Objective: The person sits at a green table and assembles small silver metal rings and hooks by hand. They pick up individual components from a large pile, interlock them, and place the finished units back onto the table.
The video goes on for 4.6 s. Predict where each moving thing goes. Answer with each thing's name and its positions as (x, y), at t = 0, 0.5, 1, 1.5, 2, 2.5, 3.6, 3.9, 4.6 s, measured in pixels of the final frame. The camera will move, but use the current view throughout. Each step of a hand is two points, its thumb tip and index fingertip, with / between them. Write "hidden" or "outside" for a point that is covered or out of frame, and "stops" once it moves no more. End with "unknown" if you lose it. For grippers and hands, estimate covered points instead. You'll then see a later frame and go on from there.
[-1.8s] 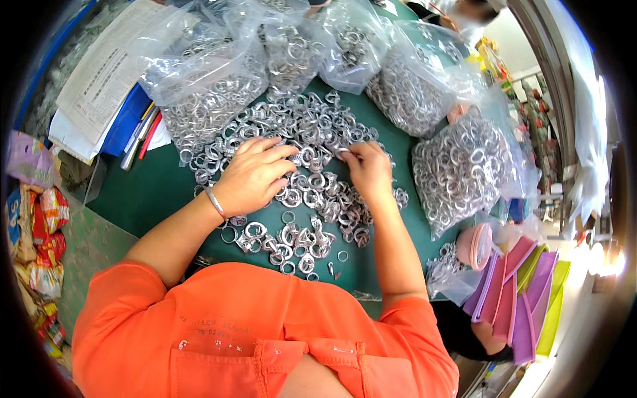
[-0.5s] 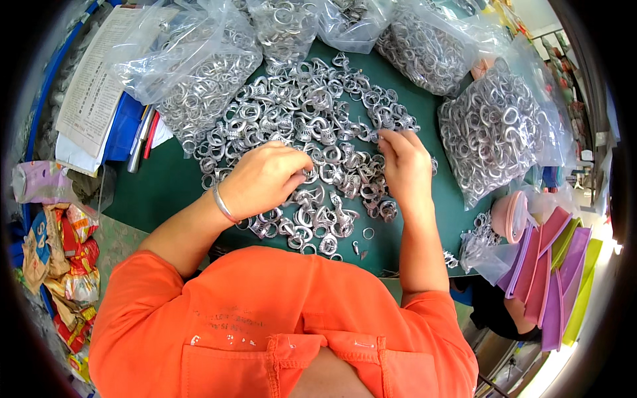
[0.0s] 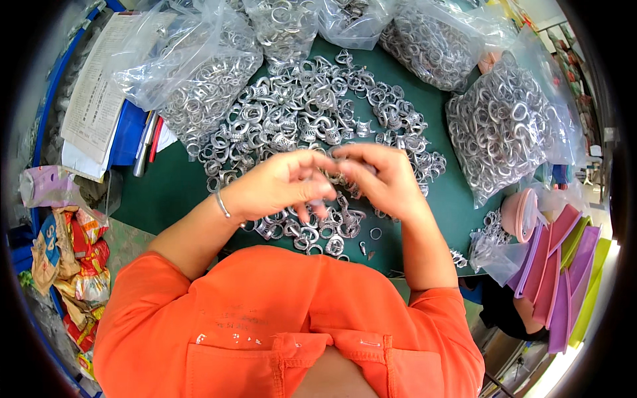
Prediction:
thick silver ring: hidden (369, 127) (383, 147) (397, 167) (397, 175) (393, 167) (379, 188) (369, 187) (372, 188)
thick silver ring: hidden (279, 175) (292, 149) (292, 154) (301, 136) (297, 176) (309, 192) (308, 190) hidden
interlocked silver rings: hidden hidden hidden hidden (343, 152) (321, 169) (341, 173) (340, 169) (338, 174)
left hand: (326, 182)/(333, 176) (303, 165)/(306, 162) (286, 134)/(294, 142) (311, 151)/(308, 147) (325, 148)/(327, 145) (323, 152)/(322, 160) (332, 163)/(341, 169) (333, 167)/(342, 161) (329, 174)/(328, 163)
right hand: (349, 157)/(349, 151) (376, 127)/(369, 133) (344, 159)/(356, 157) (381, 163)/(379, 162) (379, 172)/(373, 159) (371, 160)/(370, 147) (349, 182)/(350, 170) (343, 177)/(354, 175) (345, 184)/(350, 180)

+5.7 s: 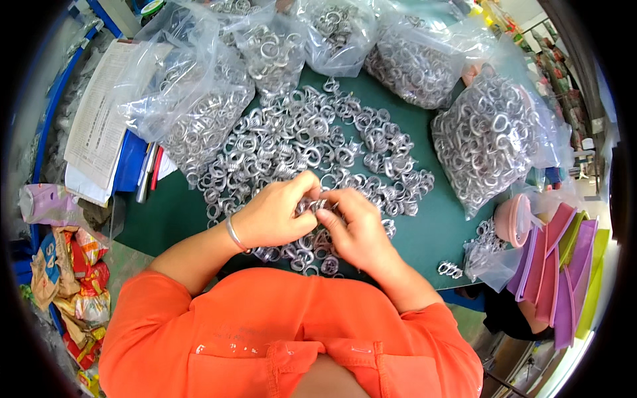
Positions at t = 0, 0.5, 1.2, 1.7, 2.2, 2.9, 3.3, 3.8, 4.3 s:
thick silver ring: hidden hidden (361, 197) (354, 186) hidden hidden hidden hidden hidden
interlocked silver rings: (315, 206) (326, 200) (312, 177) hidden hidden hidden hidden hidden hidden
patterned silver ring: hidden hidden hidden hidden hidden hidden hidden (377, 201) (364, 203)
left hand: (313, 210)/(312, 195) (325, 192)/(328, 191) (314, 176)/(320, 160) (296, 155)/(306, 133) (281, 172)/(284, 163) (311, 188)/(305, 183) (330, 197)/(327, 193) (325, 209)/(326, 199) (317, 192)/(319, 168)
right hand: (321, 213)/(324, 198) (323, 212)/(332, 200) (359, 169)/(348, 163) (365, 155)/(349, 151) (539, 91)/(540, 87) (384, 181)/(386, 176) (352, 213)/(358, 206) (388, 199)/(384, 193) (363, 200)/(360, 191)

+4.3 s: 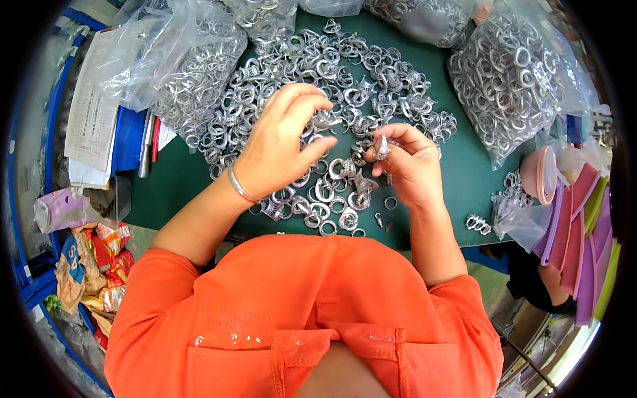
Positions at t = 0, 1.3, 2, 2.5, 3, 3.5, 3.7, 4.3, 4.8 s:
patterned silver ring: (382, 147) (368, 165) hidden hidden hidden hidden hidden hidden hidden
large silver ring: hidden hidden (376, 148) (346, 131) (388, 113) (404, 22) outside outside outside
left hand: (326, 136)/(326, 108) (346, 182)/(370, 157) outside (314, 113)/(326, 98) (349, 111)/(352, 84) (382, 9)/outside outside outside outside
right hand: (381, 143)/(376, 134) (362, 153)/(366, 139) (386, 153)/(388, 147) (354, 123)/(352, 118) (392, 108)/(376, 91) (397, 37)/(406, 17) outside outside outside

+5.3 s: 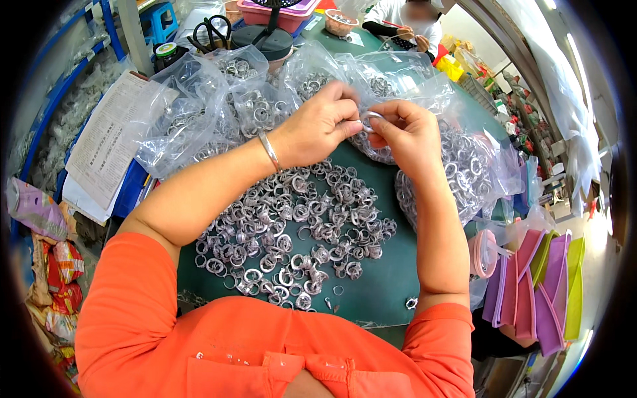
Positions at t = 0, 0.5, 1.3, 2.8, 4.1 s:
large silver ring: (371, 121) (362, 156) (331, 226) (391, 220) hidden
bunch of small silver rings: hidden hidden hidden (287, 213) (273, 214)
left hand: (361, 125)/(354, 123) (353, 160)/(345, 160) (317, 225)/(317, 220) (282, 208)/(281, 220) (276, 219)/(277, 209)
right hand: (372, 119)/(369, 114) (366, 159)/(366, 154) (327, 230)/(333, 215) (413, 213)/(396, 211) (360, 94)/(354, 90)

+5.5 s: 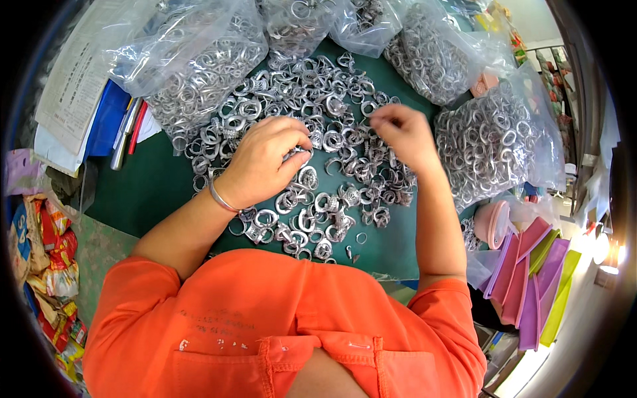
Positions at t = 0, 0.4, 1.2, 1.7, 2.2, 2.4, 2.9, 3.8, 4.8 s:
bunch of small silver rings: (299, 152) (298, 153) (301, 158) (299, 153) (305, 170) (302, 169) (303, 159) (294, 148) (304, 156)
small silver ring: hidden (374, 145) (360, 130) (351, 180) (332, 183) (320, 183) hidden hidden hidden
left hand: (303, 155)/(304, 146) (307, 154)/(308, 142) (314, 160)/(323, 157) (316, 158)/(323, 131) (321, 181)/(332, 170) (317, 175)/(325, 169) (311, 155)/(319, 147) (309, 153)/(317, 133) (319, 170)/(319, 138)
right hand: (379, 126)/(374, 123) (380, 144)/(377, 141) (374, 131)/(370, 129) (352, 187)/(353, 170) (340, 189)/(345, 173) (333, 194)/(333, 179) (342, 125)/(340, 113) (362, 152)/(350, 153) (337, 158)/(333, 145)

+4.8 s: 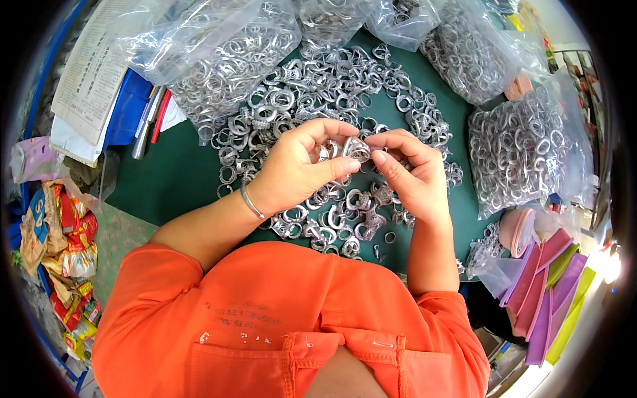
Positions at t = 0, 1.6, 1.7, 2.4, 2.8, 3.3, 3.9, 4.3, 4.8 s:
bunch of small silver rings: (338, 151) (329, 183) (327, 180) (359, 169) (357, 206) outside hidden hidden hidden
left hand: (353, 167)/(354, 134) (347, 170)/(348, 171) (348, 174)/(347, 172) (371, 161)/(384, 156) (372, 162)/(385, 189) outside outside outside (393, 175)/(394, 158)
right hand: (373, 156)/(369, 141) (408, 147)/(408, 139) (416, 148)/(417, 139) (405, 209)/(410, 202) (403, 212)/(408, 200) (377, 231)/(380, 218) (403, 225)/(407, 222) (395, 156)/(402, 151) (394, 181)/(429, 150)

